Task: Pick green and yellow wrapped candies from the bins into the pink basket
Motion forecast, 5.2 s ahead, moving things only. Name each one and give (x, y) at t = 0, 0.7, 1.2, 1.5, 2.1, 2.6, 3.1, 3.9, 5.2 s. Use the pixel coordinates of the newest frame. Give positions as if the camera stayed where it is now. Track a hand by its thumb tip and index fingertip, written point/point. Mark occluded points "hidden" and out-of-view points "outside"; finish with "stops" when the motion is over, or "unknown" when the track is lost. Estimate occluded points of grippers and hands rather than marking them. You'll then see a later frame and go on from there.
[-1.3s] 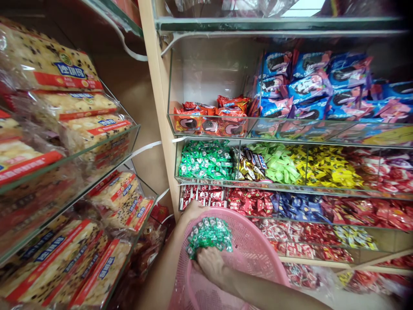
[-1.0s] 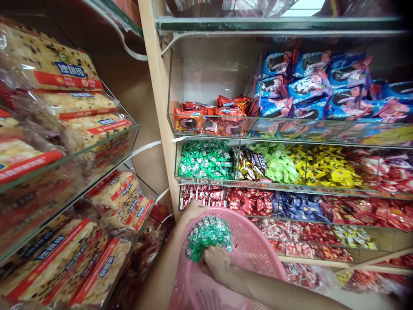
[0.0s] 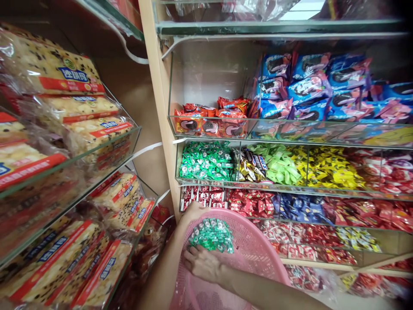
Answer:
right hand: (188, 264)/(189, 265) (192, 261)/(194, 259) (208, 175)/(209, 177) (208, 172)/(213, 171) (215, 163)/(216, 166) (221, 212)/(222, 219) (216, 212)/(218, 215) (217, 185)/(217, 186) (230, 216)/(230, 220)

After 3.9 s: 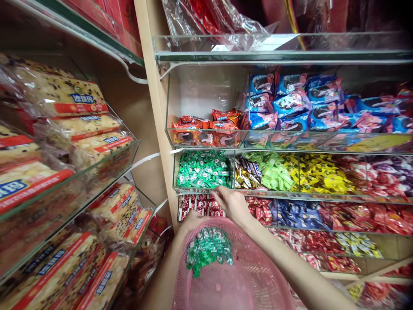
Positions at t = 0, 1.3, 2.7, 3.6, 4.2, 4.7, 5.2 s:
right hand: (214, 193)/(215, 194) (229, 225)/(228, 229) (225, 239)/(225, 237) (188, 247)/(187, 244) (194, 251)/(196, 244) (192, 254)/(193, 245) (202, 193)/(204, 193)

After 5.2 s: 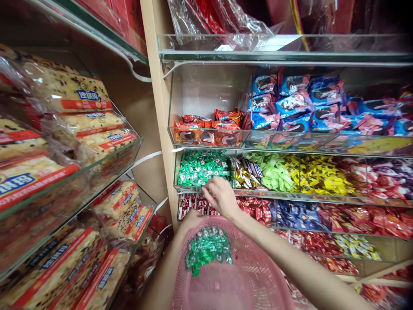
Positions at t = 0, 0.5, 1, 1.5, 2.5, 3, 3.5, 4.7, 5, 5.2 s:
right hand: (203, 192)/(205, 193) (200, 178)/(206, 180) (204, 184)/(196, 178) (201, 185)/(201, 180) (192, 252)/(190, 252) (194, 240)/(195, 236) (206, 194)/(209, 197) (206, 189)/(203, 188) (204, 232)/(204, 228) (201, 252)/(200, 247)

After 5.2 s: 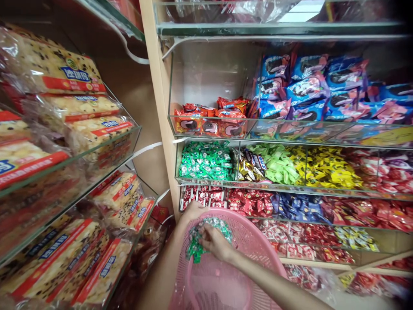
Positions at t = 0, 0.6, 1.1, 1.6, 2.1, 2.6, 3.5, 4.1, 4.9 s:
bunch of green wrapped candies: (206, 239) (213, 235) stops
right hand: (202, 241)/(201, 237) (193, 245)/(190, 244) (182, 258)/(185, 251) (194, 250)/(190, 251) (192, 250)/(189, 249) (188, 251)/(189, 246) (190, 251)/(192, 237) (189, 254)/(188, 239) (189, 259)/(189, 241)

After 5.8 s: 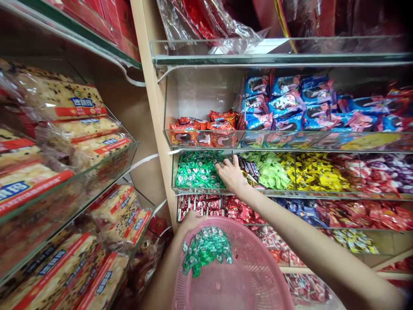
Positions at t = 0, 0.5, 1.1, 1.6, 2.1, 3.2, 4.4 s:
right hand: (224, 171)/(218, 169) (222, 169)/(218, 170) (212, 244)/(210, 241) (201, 235)/(203, 225) (183, 255)/(186, 242) (184, 279)/(186, 263) (200, 212)/(201, 210)

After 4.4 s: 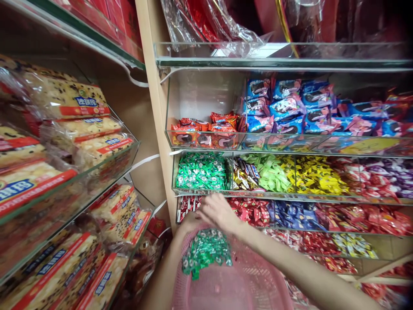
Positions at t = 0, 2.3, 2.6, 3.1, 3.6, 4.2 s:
right hand: (200, 213)/(201, 211) (209, 230)/(215, 242) (204, 247)/(203, 249) (202, 251)/(200, 248) (204, 196)/(205, 202) (215, 173)/(214, 174)

